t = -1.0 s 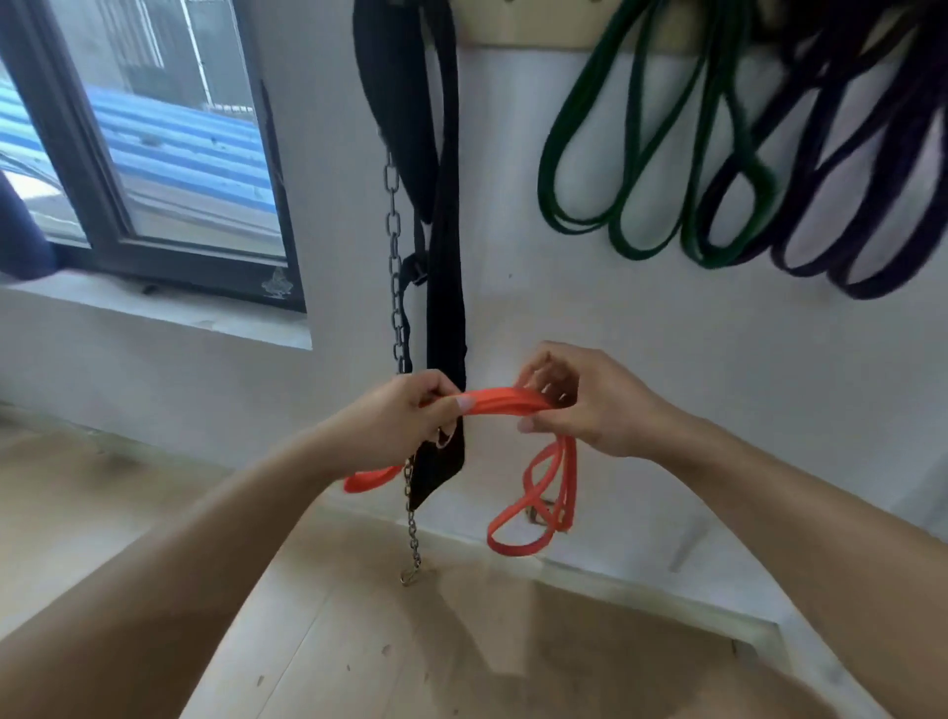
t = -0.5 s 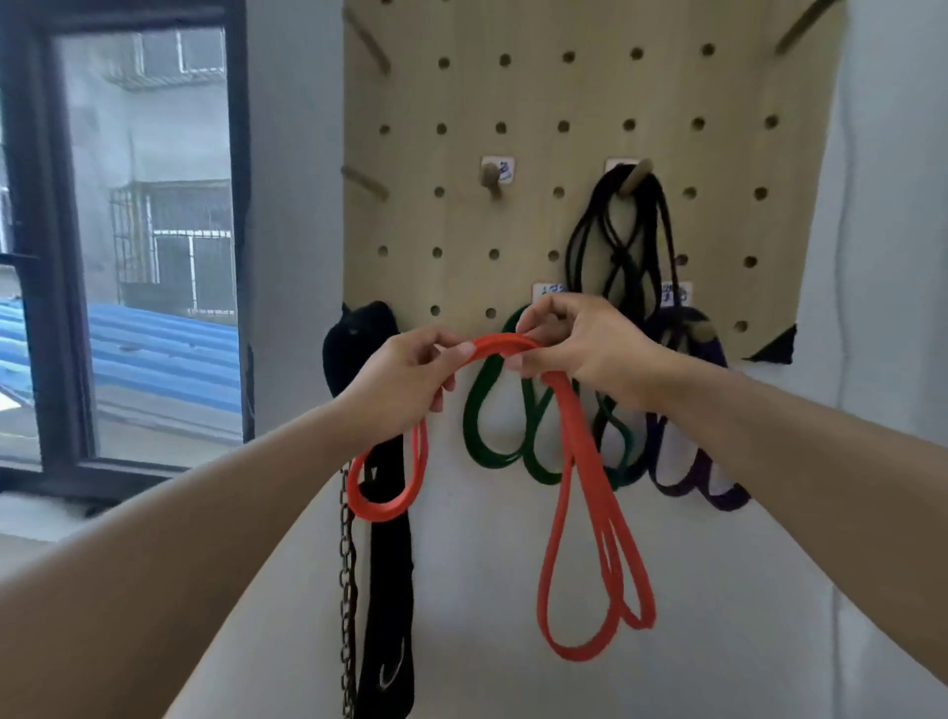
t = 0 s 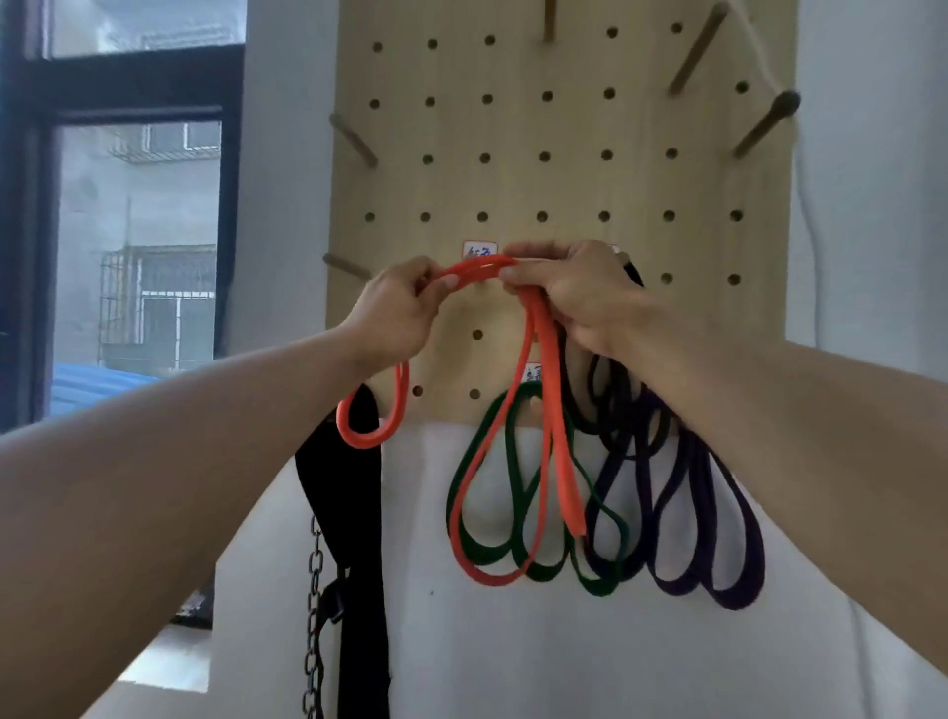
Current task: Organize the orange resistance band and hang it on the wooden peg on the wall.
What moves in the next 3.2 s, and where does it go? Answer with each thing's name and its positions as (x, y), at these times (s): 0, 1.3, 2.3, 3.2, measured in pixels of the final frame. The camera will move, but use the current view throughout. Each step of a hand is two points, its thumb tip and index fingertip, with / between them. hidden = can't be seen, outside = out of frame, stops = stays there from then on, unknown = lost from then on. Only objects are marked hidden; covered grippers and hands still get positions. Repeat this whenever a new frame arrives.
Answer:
left hand: (457, 269)/(452, 292) (454, 322)/(458, 338) (443, 292)/(451, 300) (450, 336)/(423, 293)
right hand: (501, 282)/(502, 259) (480, 263)/(470, 276) (498, 267)/(492, 261) (513, 264)/(503, 249)

